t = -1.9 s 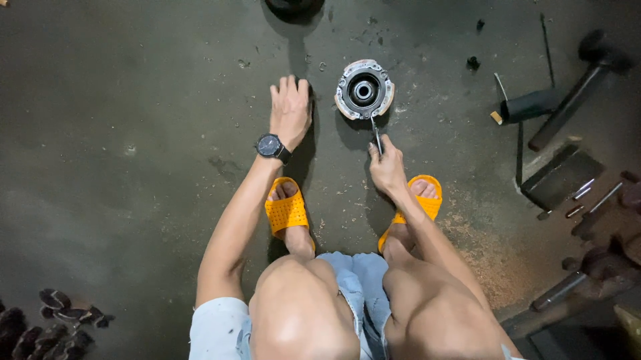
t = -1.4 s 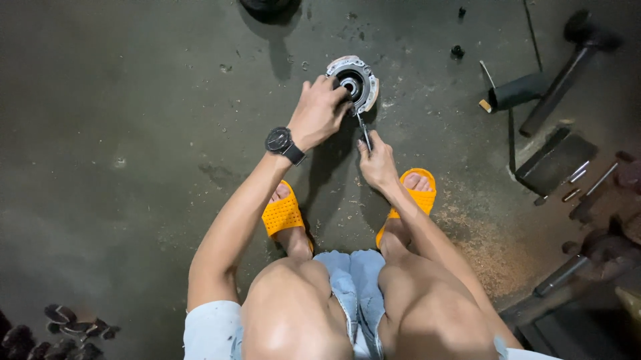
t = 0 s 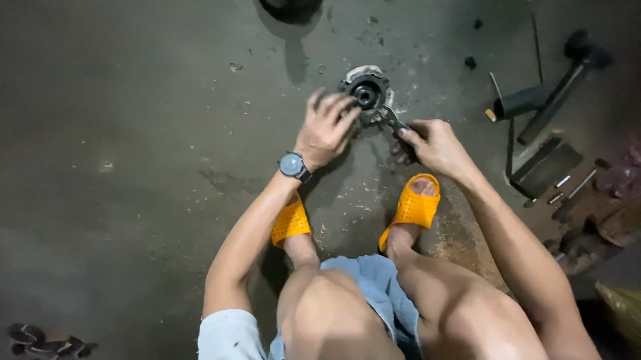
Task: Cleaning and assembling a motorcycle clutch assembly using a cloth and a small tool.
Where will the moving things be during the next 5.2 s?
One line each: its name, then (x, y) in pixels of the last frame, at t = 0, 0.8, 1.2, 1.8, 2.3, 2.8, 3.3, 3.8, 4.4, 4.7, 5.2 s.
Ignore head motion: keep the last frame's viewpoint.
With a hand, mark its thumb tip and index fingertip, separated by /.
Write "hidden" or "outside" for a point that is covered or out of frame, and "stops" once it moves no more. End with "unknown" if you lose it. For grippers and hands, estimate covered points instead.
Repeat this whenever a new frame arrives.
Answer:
round metal clutch assembly: (365, 93) (369, 100) (369, 100) (369, 100) (369, 100) (376, 106) (375, 101) stops
circlip pliers: (398, 126) (375, 108) (375, 104) (368, 107) (395, 122) (421, 128) (429, 144) (391, 150) (390, 144) (389, 143) (385, 143)
small metal circlip: hidden (343, 83) (361, 85) (357, 89) (323, 87) (299, 86) (299, 86) (299, 86) (299, 86) (299, 86) hidden
left hand: (348, 119)/(356, 104) (341, 77)/(336, 76) (360, 88)/(358, 87) (354, 94)/(356, 94) (299, 88)/(293, 84) (367, 123)/(399, 87) (367, 119)/(349, 117) (384, 116)/(372, 119) (385, 113)/(375, 116) (386, 113)/(375, 116) (316, 92)/(311, 87)
right hand: (397, 134)/(403, 148) (374, 119)/(376, 137) (375, 112)/(375, 134) (367, 116)/(366, 134) (396, 131)/(394, 152) (422, 138)/(406, 144) (424, 154)/(414, 159) (391, 160)/(387, 167) (389, 151)/(386, 156) (375, 153)/(385, 155) (377, 148)/(382, 156)

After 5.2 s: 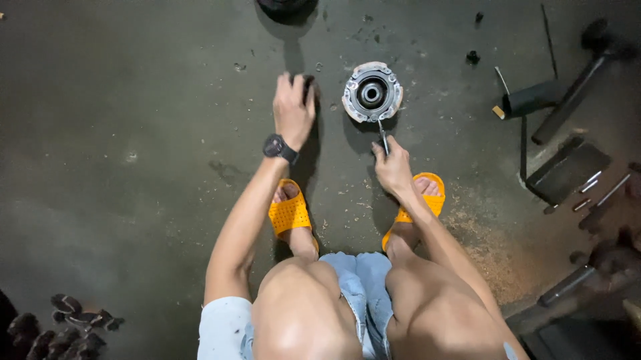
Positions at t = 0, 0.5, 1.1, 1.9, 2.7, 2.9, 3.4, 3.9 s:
circlip pliers: (384, 139) (383, 140) (384, 138) (383, 139) (382, 138) (380, 148) (394, 157) (382, 144)
left hand: (312, 87)/(306, 83) (294, 86)/(288, 83) (372, 109)/(368, 106) (371, 114)/(367, 110) (367, 118)/(369, 114) (358, 116)/(363, 113) (299, 66)/(312, 58) (297, 68)/(309, 51)
right hand: (375, 144)/(381, 152) (374, 145)/(382, 154) (375, 142)/(380, 151) (372, 144)/(378, 150) (373, 145)/(377, 153) (376, 157)/(383, 167) (393, 165)/(395, 170) (377, 153)/(374, 156)

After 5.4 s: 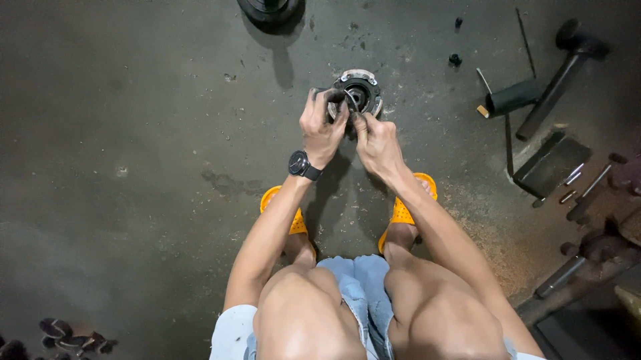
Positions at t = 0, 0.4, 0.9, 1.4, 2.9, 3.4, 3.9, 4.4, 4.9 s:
round metal clutch assembly: (357, 96) (357, 96) (363, 94) (360, 87) (367, 88) stops
circlip pliers: (354, 107) (373, 111) (421, 141) (418, 143) (380, 134) stops
left hand: (342, 100)/(340, 97) (308, 89)/(309, 81) (374, 122)/(359, 65) (352, 108)/(324, 102) (313, 106)/(311, 105) (294, 87)/(284, 84) (357, 104)/(361, 104) (368, 104)/(363, 105) (365, 121)/(367, 108)
right hand: (356, 117)/(358, 134) (369, 121)/(362, 138) (411, 147)/(409, 161) (408, 148)/(405, 156) (373, 141)/(376, 148) stops

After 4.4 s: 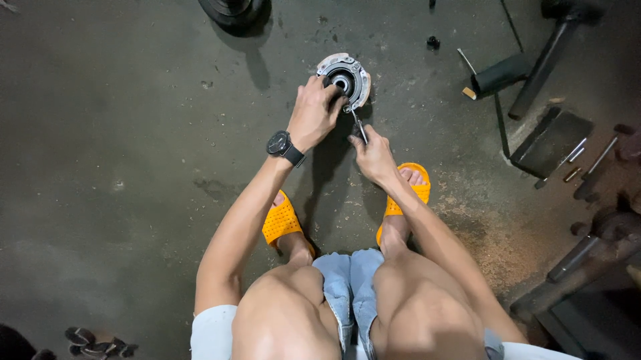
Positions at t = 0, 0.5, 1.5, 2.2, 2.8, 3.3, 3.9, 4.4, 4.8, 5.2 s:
circlip pliers: (361, 128) (361, 127) (372, 126) (365, 119) (364, 121) (372, 132) (368, 127) (358, 121) (354, 121) (369, 116)
left hand: (344, 100)/(339, 101) (343, 118)/(342, 104) (329, 119)/(337, 111) (326, 117)/(335, 112) (325, 116)/(334, 112) (327, 116)/(336, 112) (329, 117)/(336, 113) (330, 114)/(338, 108) (329, 115)/(337, 110) (323, 118)/(330, 111)
right hand: (352, 136)/(358, 141) (352, 136)/(358, 141) (362, 120)/(372, 133) (358, 114)/(373, 129) (365, 119)/(376, 132) (366, 123)/(377, 136) (359, 120)/(370, 135) (356, 119)/(368, 128) (363, 124)/(366, 133) (376, 130)/(373, 132)

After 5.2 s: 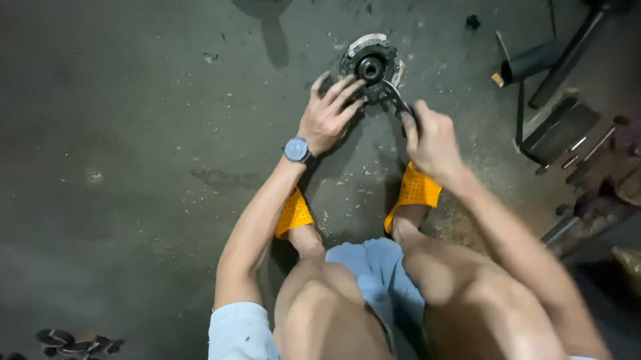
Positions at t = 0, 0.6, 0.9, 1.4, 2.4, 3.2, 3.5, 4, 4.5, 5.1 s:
circlip pliers: (403, 103) (445, 114) (426, 111) (399, 109) (390, 101) (390, 103) (392, 104) (378, 90) (482, 116) (405, 115)
left hand: (353, 104)/(361, 96) (393, 88)/(359, 30) (355, 95)/(383, 62) (356, 98)/(361, 94) (350, 97)/(359, 90) (356, 96)/(362, 89) (354, 95)/(362, 92) (351, 99)/(355, 93) (389, 96)/(369, 31) (357, 102)/(363, 91)
right hand: (409, 119)/(406, 121) (432, 112)/(429, 116) (428, 119)/(430, 135) (394, 106)/(410, 119) (383, 87)/(395, 97) (398, 103)/(406, 108) (390, 98)/(401, 105) (388, 107)/(389, 105) (468, 122)/(459, 116) (397, 107)/(413, 115)

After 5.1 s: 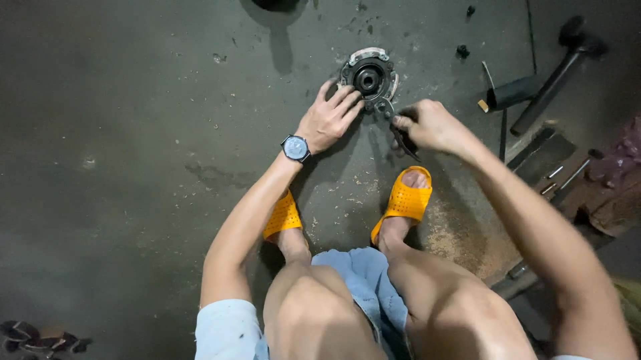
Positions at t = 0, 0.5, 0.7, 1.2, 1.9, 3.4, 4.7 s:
round metal clutch assembly: (369, 78) (372, 81) (374, 80) (375, 82) (373, 76) outside outside
circlip pliers: (400, 128) (391, 115) (390, 114) (385, 113) (403, 121) (461, 145) (585, 24)
left hand: (355, 113)/(361, 103) (353, 109)/(363, 103) (352, 109)/(362, 103) (351, 105)/(362, 101) (351, 104)/(356, 97) outside (349, 134)/(351, 115)
right hand: (392, 120)/(407, 129) (385, 101)/(398, 113) (389, 106)/(402, 115) (388, 110)/(398, 118) (399, 124)/(401, 121) (448, 138)/(444, 142) (576, 48)/(586, 41)

